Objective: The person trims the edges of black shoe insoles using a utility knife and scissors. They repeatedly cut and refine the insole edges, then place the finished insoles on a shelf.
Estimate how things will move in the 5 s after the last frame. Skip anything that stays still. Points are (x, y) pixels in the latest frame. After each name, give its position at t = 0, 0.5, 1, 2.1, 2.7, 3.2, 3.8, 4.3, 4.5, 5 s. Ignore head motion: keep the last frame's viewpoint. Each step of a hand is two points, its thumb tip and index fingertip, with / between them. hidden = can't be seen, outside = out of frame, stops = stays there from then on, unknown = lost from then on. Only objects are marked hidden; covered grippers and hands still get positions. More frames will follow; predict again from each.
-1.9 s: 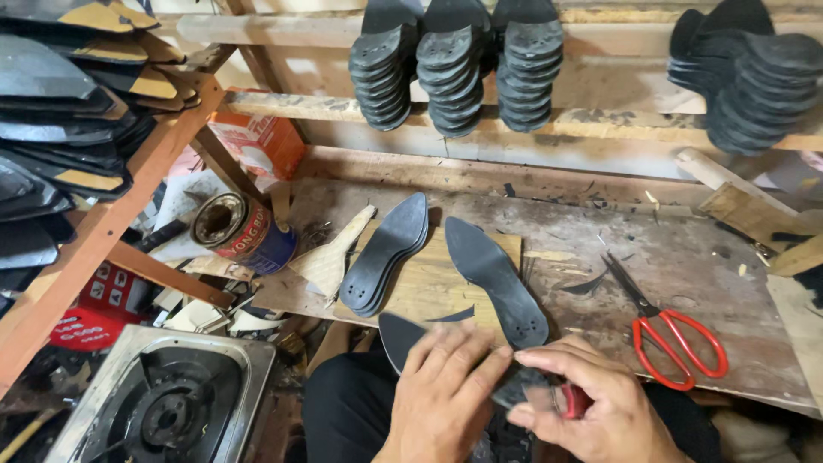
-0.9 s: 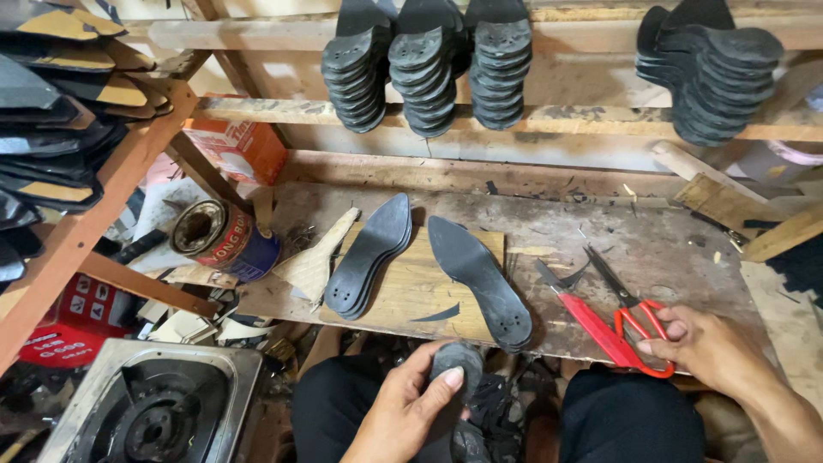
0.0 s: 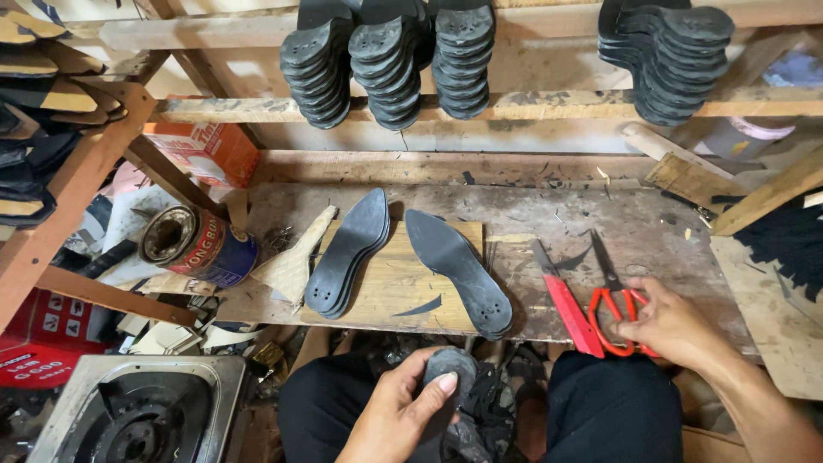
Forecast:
red-handled scissors: (615, 292) (599, 362) (540, 390) (545, 401) (660, 334) (486, 422) (513, 434) (494, 315) (467, 300) (518, 374)
black shoe insole: (440, 414) (447, 411) (448, 412) (485, 432) (516, 365) (409, 355) (347, 245) (342, 250) stops
left hand: (451, 378)/(459, 357) (463, 379)/(471, 358) (468, 392)/(475, 365) (495, 443)/(502, 409) (429, 388)/(427, 364) (413, 393)/(408, 345) (334, 264)/(320, 250) (380, 309)/(354, 274) (409, 343)/(392, 309) (461, 390)/(472, 341)
right hand: (614, 324)/(630, 284) (585, 378)/(591, 363) (558, 422)/(556, 376) (524, 420)/(525, 396) (616, 363)/(607, 356) (492, 443)/(491, 436) (510, 448)/(505, 427) (502, 335)/(511, 299) (473, 320)/(489, 287) (486, 370)/(488, 335)

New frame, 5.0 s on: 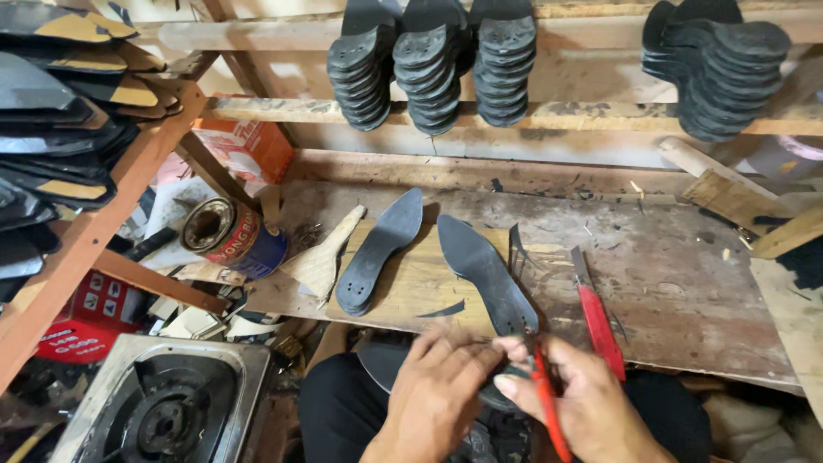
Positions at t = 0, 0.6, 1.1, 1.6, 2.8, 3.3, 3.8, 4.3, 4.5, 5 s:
red-handled scissors: (543, 383) (541, 399) (571, 407) (569, 392) (517, 423) (525, 433) (526, 438) (535, 446) (534, 444) (557, 447)
black shoe insole: (444, 377) (455, 422) (455, 419) (401, 315) (381, 410) (381, 414) (383, 414) (379, 418) (382, 420) (382, 450)
left hand: (481, 395)/(495, 347) (472, 402)/(484, 396) (469, 415)/(470, 401) (406, 382)/(396, 355) (433, 410)/(415, 393) (432, 418)/(416, 401) (433, 422)/(415, 405) (429, 429)/(408, 416) (434, 435)/(408, 418) (438, 438)/(413, 424)
right hand: (507, 378)/(511, 342) (563, 432)/(558, 377) (580, 428)/(584, 397) (552, 423)/(582, 407) (502, 462)/(531, 399) outside/(535, 419) outside/(543, 422) outside/(555, 432) outside/(558, 429) outside/(568, 451)

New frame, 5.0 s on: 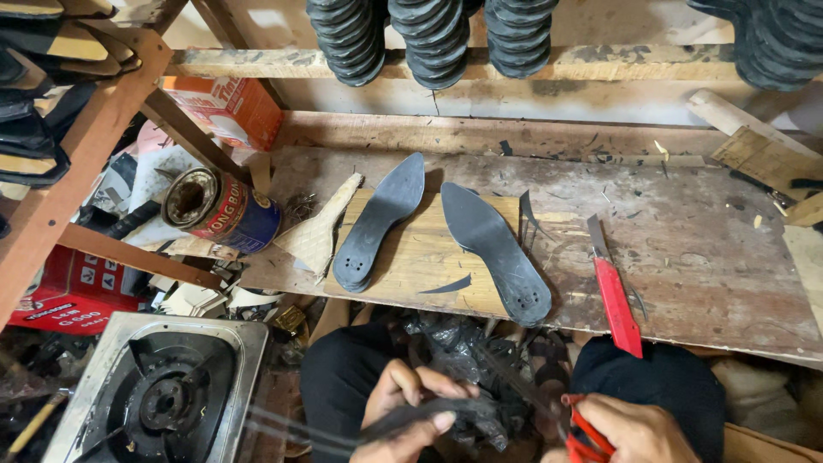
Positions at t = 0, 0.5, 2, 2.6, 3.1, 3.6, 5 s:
red utility knife: (613, 289) (613, 289) (589, 340) (576, 400) (624, 347) (593, 357) (535, 371)
red-handled scissors: (563, 419) (538, 382) (682, 275) stops
black shoe insole: (386, 427) (497, 421) (468, 421) (473, 431) (453, 405) (368, 217) (379, 216)
left hand: (442, 415)/(417, 401) (494, 426)/(487, 388) (482, 413)/(490, 377) (488, 435)/(499, 405) (449, 400)/(445, 381) (323, 243)/(299, 232) (432, 349)/(446, 323)
right hand: (565, 452)/(574, 420) (518, 436)/(530, 424) (586, 355)/(570, 313) (571, 421)/(548, 378) (612, 363)/(609, 321) (581, 369)/(579, 330) (538, 387)/(535, 339)

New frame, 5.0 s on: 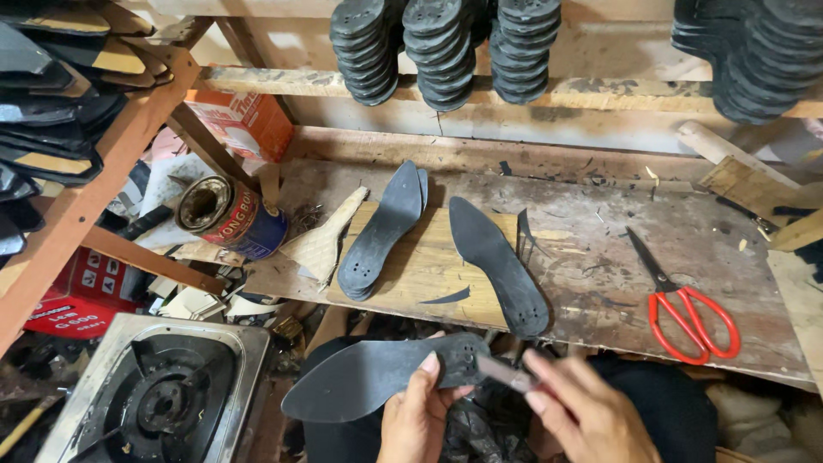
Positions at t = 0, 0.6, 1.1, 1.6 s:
red utility knife: (530, 383) (514, 411) (528, 404) (530, 405)
black shoe insole: (386, 373) (396, 402) (400, 409) (371, 396)
left hand: (429, 360)/(444, 335) (435, 382)/(440, 355) (431, 397)/(436, 367) (410, 377)/(421, 349)
right hand: (532, 400)/(530, 352) (512, 428)/(507, 381) (545, 405)/(548, 364) (539, 420)/(535, 377)

